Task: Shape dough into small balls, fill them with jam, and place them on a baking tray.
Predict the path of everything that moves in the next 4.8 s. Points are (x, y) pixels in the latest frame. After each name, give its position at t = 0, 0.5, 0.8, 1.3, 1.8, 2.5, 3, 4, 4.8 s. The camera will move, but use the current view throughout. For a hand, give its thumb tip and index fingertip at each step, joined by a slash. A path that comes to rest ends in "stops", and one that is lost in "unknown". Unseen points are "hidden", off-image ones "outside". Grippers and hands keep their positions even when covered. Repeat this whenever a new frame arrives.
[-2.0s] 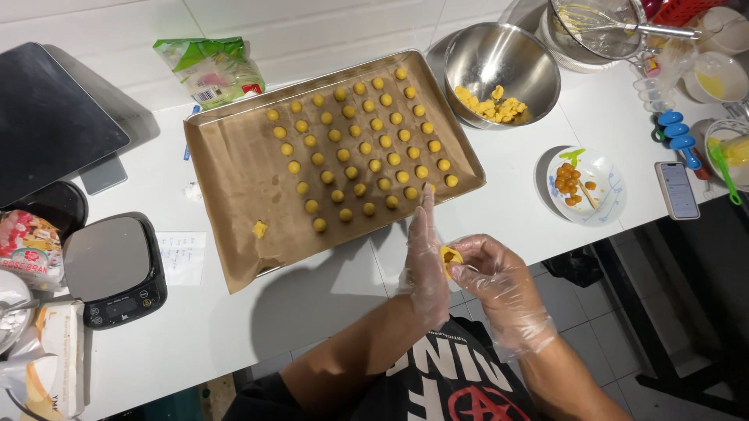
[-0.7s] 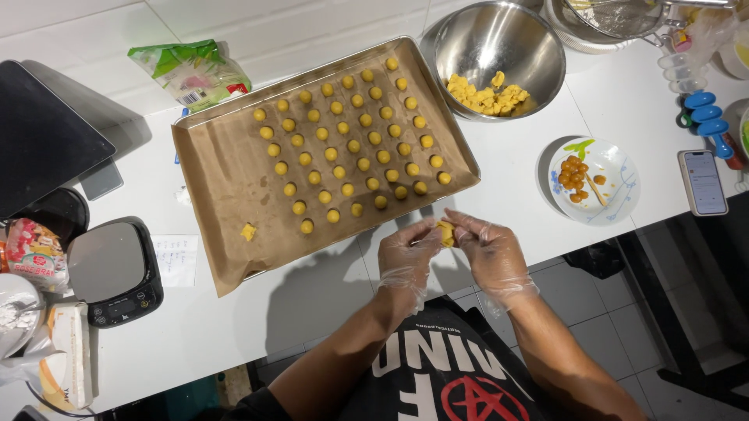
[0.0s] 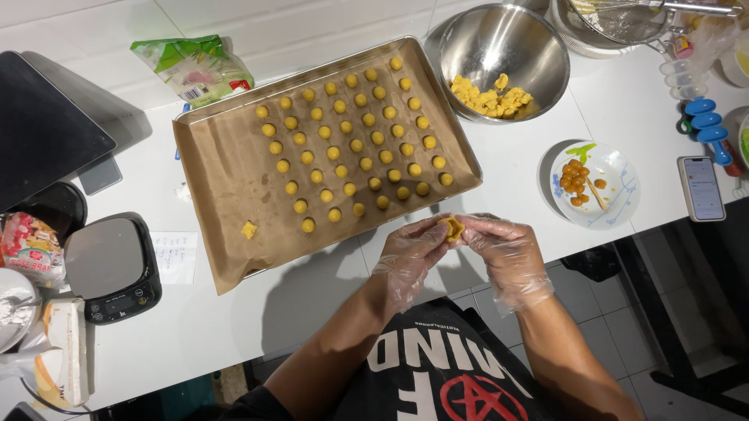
yellow filled dough ball: (453, 229) (446, 226) (454, 233) (460, 237) (466, 252) (482, 246) (500, 268) (544, 321) (549, 316)
left hand: (450, 222)/(451, 213) (452, 221)/(452, 211) (449, 231)/(453, 221) (464, 241)/(463, 226) (473, 266)/(464, 235) (419, 222)/(446, 204) (432, 213)/(474, 198) (533, 271)/(548, 224) (518, 269)/(568, 226)
right hand: (459, 231)/(458, 216) (457, 253)/(446, 220) (464, 257)/(475, 241) (468, 254)/(475, 250) (473, 266)/(484, 238) (471, 260)/(484, 234) (436, 290)/(432, 284) (564, 328)/(575, 313) (572, 329)/(604, 316)

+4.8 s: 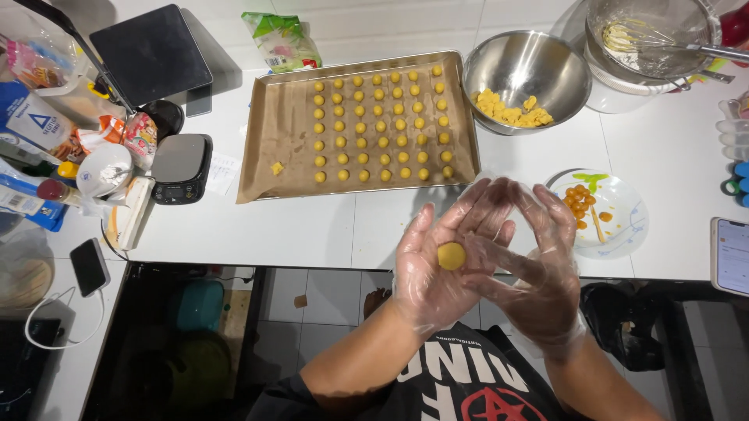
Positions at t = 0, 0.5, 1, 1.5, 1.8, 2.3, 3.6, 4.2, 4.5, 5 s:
yellow filled dough ball: (451, 255) (449, 255) (437, 255) (437, 270) (429, 275) (432, 284) (345, 232) (270, 205) (306, 202) (299, 204)
left hand: (432, 204)/(487, 181) (432, 201)/(483, 176) (422, 209)/(472, 173) (440, 225)/(473, 185) (424, 237)/(461, 184) (416, 227)/(470, 197) (289, 194)/(335, 181) (264, 165)/(320, 155) (235, 173)/(287, 147) (283, 210)/(263, 191)
right hand: (464, 269)/(478, 247) (451, 265)/(454, 242) (469, 257)/(464, 239) (454, 266)/(452, 245) (465, 266)/(458, 241) (467, 291)/(461, 245) (352, 240)/(350, 223) (258, 232)/(254, 205) (298, 218)/(316, 188) (317, 226)/(325, 198)

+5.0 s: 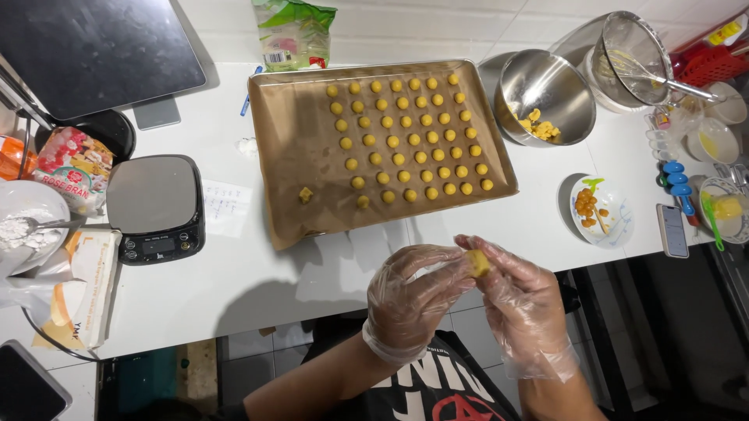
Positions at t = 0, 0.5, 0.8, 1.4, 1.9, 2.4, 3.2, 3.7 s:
yellow filled dough ball: (477, 263) (476, 262) (475, 258) (431, 275) hidden hidden hidden (454, 281)
left hand: (476, 276)/(464, 260) (478, 266)/(469, 256) (470, 265)/(460, 254) (418, 209)/(469, 204) (431, 246)/(473, 199) (429, 327)/(461, 303) (418, 279)/(489, 256) (423, 221)/(483, 217)
right hand: (485, 282)/(486, 248) (483, 275)/(481, 248) (482, 272)/(481, 247) (445, 295)/(447, 262) (424, 308)/(390, 235) (487, 324)/(487, 239) (423, 388)/(399, 273) (502, 366)/(441, 259)

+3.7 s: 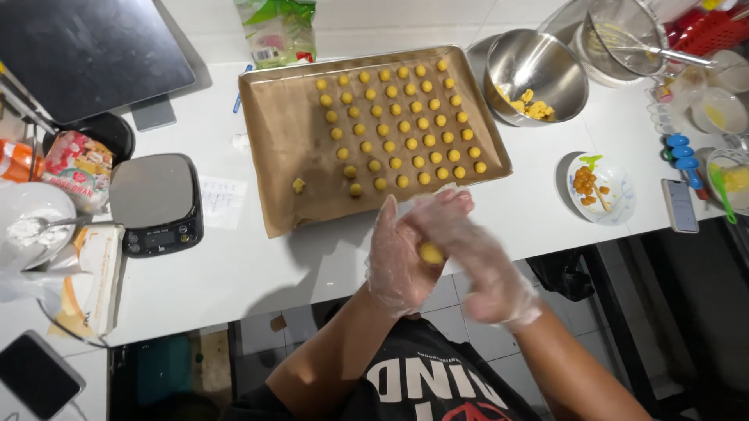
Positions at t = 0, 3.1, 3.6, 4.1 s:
left hand: (402, 198)/(462, 192) (572, 311)/(549, 243) (550, 232)/(590, 211) (547, 345)/(509, 232)
right hand: (471, 327)/(415, 229) (615, 270)/(605, 230) (591, 319)/(568, 222) (604, 310)/(573, 231)

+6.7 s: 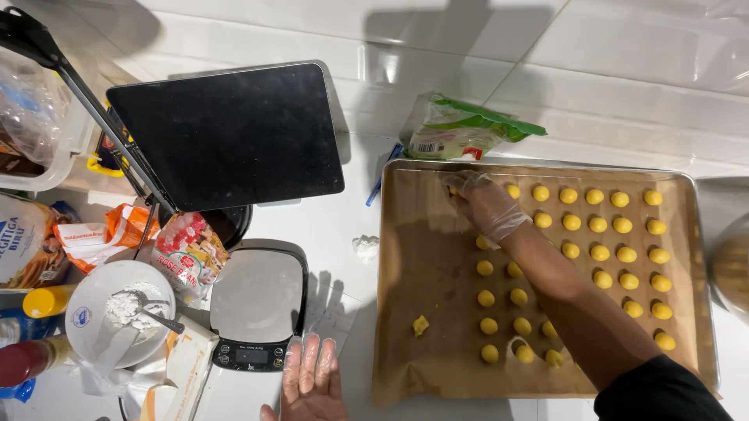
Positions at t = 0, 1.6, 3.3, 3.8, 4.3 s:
left hand: (266, 405)/(296, 347) (309, 375)/(307, 356) unknown
right hand: (449, 194)/(438, 175) (441, 232)/(457, 178) outside (681, 261)/(674, 252) outside

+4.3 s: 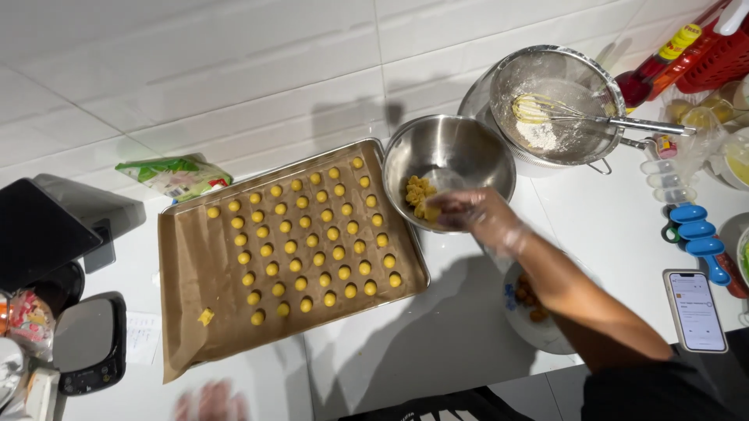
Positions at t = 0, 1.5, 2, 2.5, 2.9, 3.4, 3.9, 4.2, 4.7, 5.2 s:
larger yellow dough piece: hidden outside outside outside outside (363, 395) (336, 382) (333, 373) (339, 373) (333, 380)
small yellow dough piece: hidden outside outside outside (313, 419) (386, 362) (346, 338) (340, 329) (346, 328) (338, 336)
small wooden stick: hidden (549, 307) (549, 307) (549, 307) (549, 307) (549, 307) (548, 293) stops
left hand: (198, 411)/(224, 361) (270, 406)/(322, 401) (258, 420)/(306, 417) (257, 408)/(310, 409) (275, 387)/(333, 384) (338, 338)/(396, 331) (301, 344)/(346, 311) (297, 339)/(335, 303) (300, 339)/(341, 302) (293, 350)/(334, 310)
right hand: (437, 225)/(428, 206) outside/(314, 413) outside outside outside (443, 382)/(451, 352) (559, 309)/(560, 310) (560, 311)/(562, 319) (559, 310)/(557, 313) (557, 304)/(548, 308)

